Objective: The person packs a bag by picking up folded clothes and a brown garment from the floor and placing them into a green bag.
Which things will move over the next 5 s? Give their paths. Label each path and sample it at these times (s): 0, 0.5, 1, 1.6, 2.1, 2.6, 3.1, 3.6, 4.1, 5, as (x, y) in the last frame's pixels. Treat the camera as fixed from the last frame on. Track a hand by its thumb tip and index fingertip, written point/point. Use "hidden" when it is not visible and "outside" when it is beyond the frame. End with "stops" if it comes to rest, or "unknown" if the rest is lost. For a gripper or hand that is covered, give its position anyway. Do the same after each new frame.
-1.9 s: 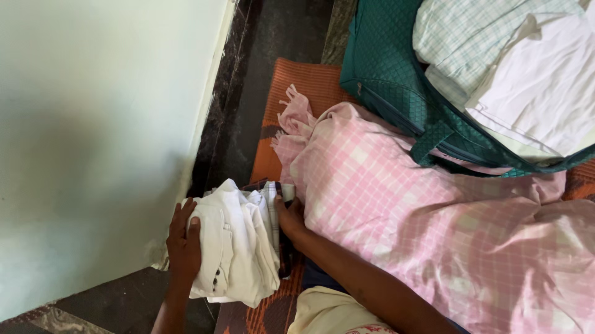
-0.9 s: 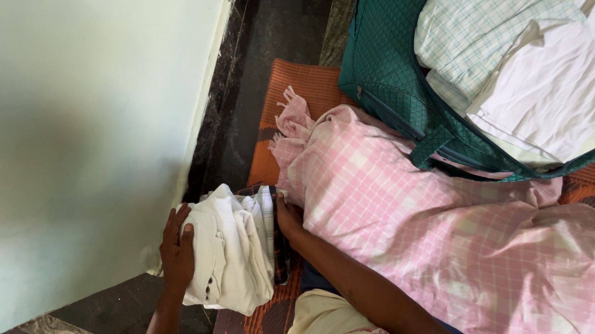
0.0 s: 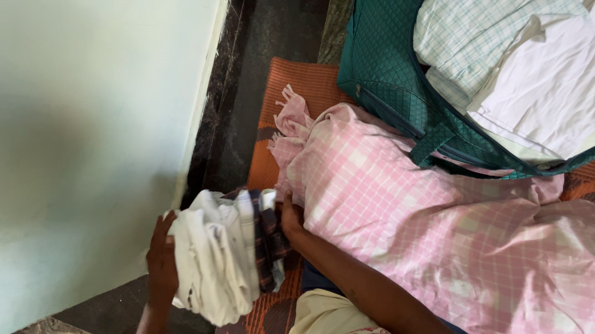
stack of folded white and plaid shirts: (223, 253) (222, 260) (219, 262) (214, 270) (239, 256) (474, 208) outside outside outside outside
left hand: (164, 237)/(168, 217) (159, 247)/(158, 234) (157, 253)/(163, 240) (151, 258)/(147, 244) (183, 230)/(145, 197) (593, 199)/(548, 96) outside unknown
right hand: (287, 195)/(277, 205) (265, 223)/(255, 230) (256, 222)/(241, 237) (259, 218)/(242, 232) (296, 211)/(273, 220) (448, 224)/(418, 207) outside outside outside outside

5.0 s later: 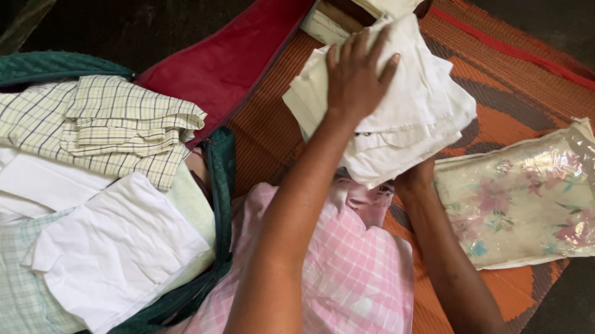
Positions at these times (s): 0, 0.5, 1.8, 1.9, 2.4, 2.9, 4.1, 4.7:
stack of folded white and plaid shirts: (390, 102) (377, 98) (514, 112) (512, 111) (496, 98) (477, 99) (502, 105) (502, 105)
stack of folded brown and cream clothes: (344, 17) (344, 17) (344, 17) (344, 17) (344, 17) (344, 17) (364, 37) (352, 34)
folded white garment: (390, 5) (390, 5) (390, 5) (390, 5) (390, 5) (390, 5) outside outside
left hand: (395, 58)/(382, 24) (357, 47)/(351, 21) (493, 106)/(497, 58) (483, 108)/(488, 61) (381, 111)/(369, 72) (452, 120)/(471, 69) (375, 125)/(357, 115) (355, 120)/(347, 112)
right hand: (433, 134)/(410, 121) (437, 137)/(407, 114) outside outside (479, 77)/(501, 45) (473, 72)/(490, 35) (359, 63)/(364, 66) (342, 58)/(353, 54)

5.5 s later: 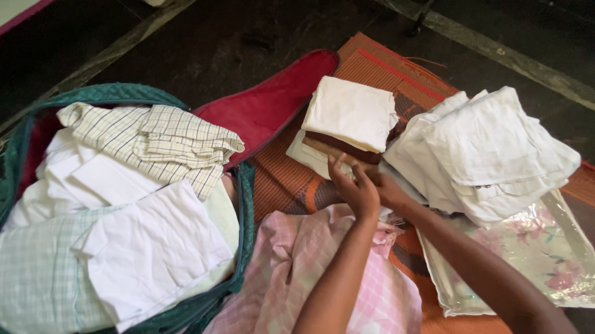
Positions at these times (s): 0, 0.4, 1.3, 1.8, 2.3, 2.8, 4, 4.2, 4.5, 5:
folded white garment: (351, 111) (351, 112) (360, 121) (207, 276) (262, 244) (273, 221) (130, 267) (148, 249) (157, 243) (157, 243)
cream checked shirt: (163, 144) (163, 144) (163, 144) (163, 144) (163, 144) (163, 144) (163, 144) (163, 144) (163, 144) (155, 131)
left hand: (353, 162)/(337, 156) (344, 168)/(337, 163) (337, 177)/(346, 169) (231, 231)/(244, 206) (303, 223)/(286, 184) (186, 199)/(157, 171) (88, 230)/(58, 214) (89, 229)/(57, 214) (91, 226)/(61, 211) (95, 226)/(66, 211)
right hand: (359, 183)/(355, 179) (339, 145)/(340, 116) (380, 88)/(377, 79) (259, 233)/(253, 229) (297, 194)/(273, 170) (288, 180)/(266, 153) (146, 243)/(133, 199) (155, 233)/(140, 196) (196, 209)/(198, 174) (198, 171)/(210, 144)

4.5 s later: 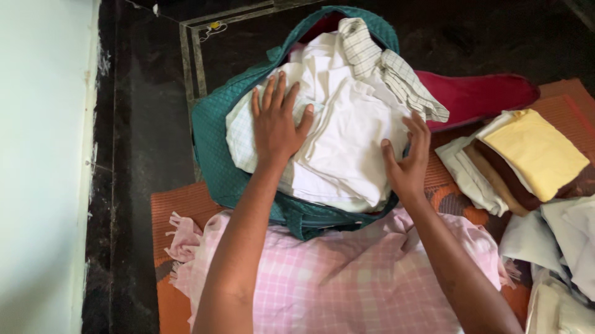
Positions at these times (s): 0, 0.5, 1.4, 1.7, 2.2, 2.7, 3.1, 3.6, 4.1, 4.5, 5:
cream checked shirt: (395, 74) (372, 68) (366, 60) (366, 61) (365, 59) (366, 67) (378, 74) (393, 91) (400, 93) stops
green quilted bag: (305, 125) (305, 125) (305, 125) (305, 125) (305, 125) (305, 125) (297, 137) (299, 135) (289, 139) (296, 149) (289, 153)
left hand: (310, 107)/(296, 85) (313, 109)/(298, 87) (311, 111)/(296, 88) (312, 112)/(297, 90) (312, 113)/(297, 90) (312, 88)/(298, 64) (337, 31)/(329, 21) (333, 64)/(330, 59) (315, 85)/(306, 63) (281, 214)/(279, 202) (293, 212)/(286, 205)
right hand: (381, 142)/(401, 117) (379, 116)/(395, 102) (372, 89)/(379, 72) (377, 94)/(382, 76) (383, 79)/(382, 78) (341, 79)/(350, 48) (315, 93)/(330, 63) (324, 94)/(335, 73) (342, 171)/(340, 150) (317, 199)/(310, 164) (302, 207)/(290, 151)

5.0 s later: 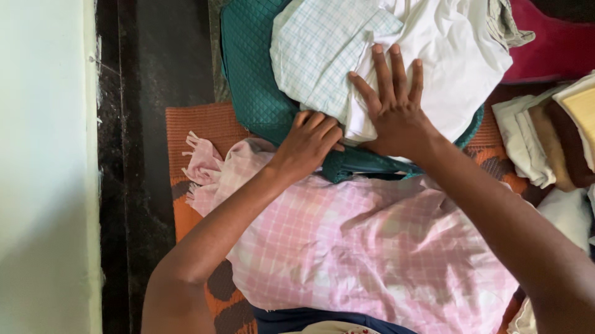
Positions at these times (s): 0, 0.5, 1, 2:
green quilted bag: (353, 74) (361, 66) (371, 64) (375, 54)
left hand: (344, 147)/(338, 138) (332, 135)/(326, 123) (315, 125)/(310, 118) (503, 70)/(529, 40)
right hand: (351, 142)/(355, 72) (358, 136)/(355, 60) (309, 101)/(286, 62) (490, 93)/(494, 85)

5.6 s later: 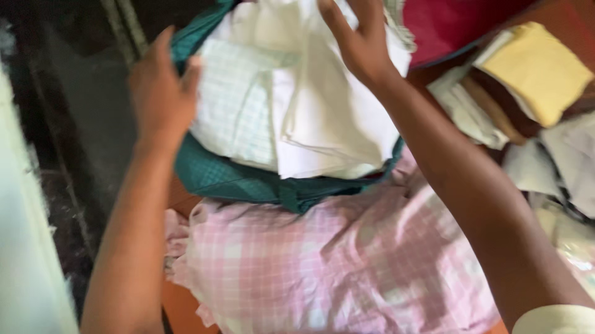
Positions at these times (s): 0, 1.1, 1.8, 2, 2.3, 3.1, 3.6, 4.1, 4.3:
folded yellow cloth: (539, 71) (539, 71) (539, 71) (539, 71) (554, 52) (535, 70) outside (538, 122) (477, 160)
left hand: (200, 61)/(169, 29) (522, 147)/(526, 113) (507, 119)/(535, 79) (508, 112)/(548, 86) (537, 84)/(548, 58) (494, 105)/(536, 76) outside (489, 99)/(494, 88) (428, 141)/(445, 130)

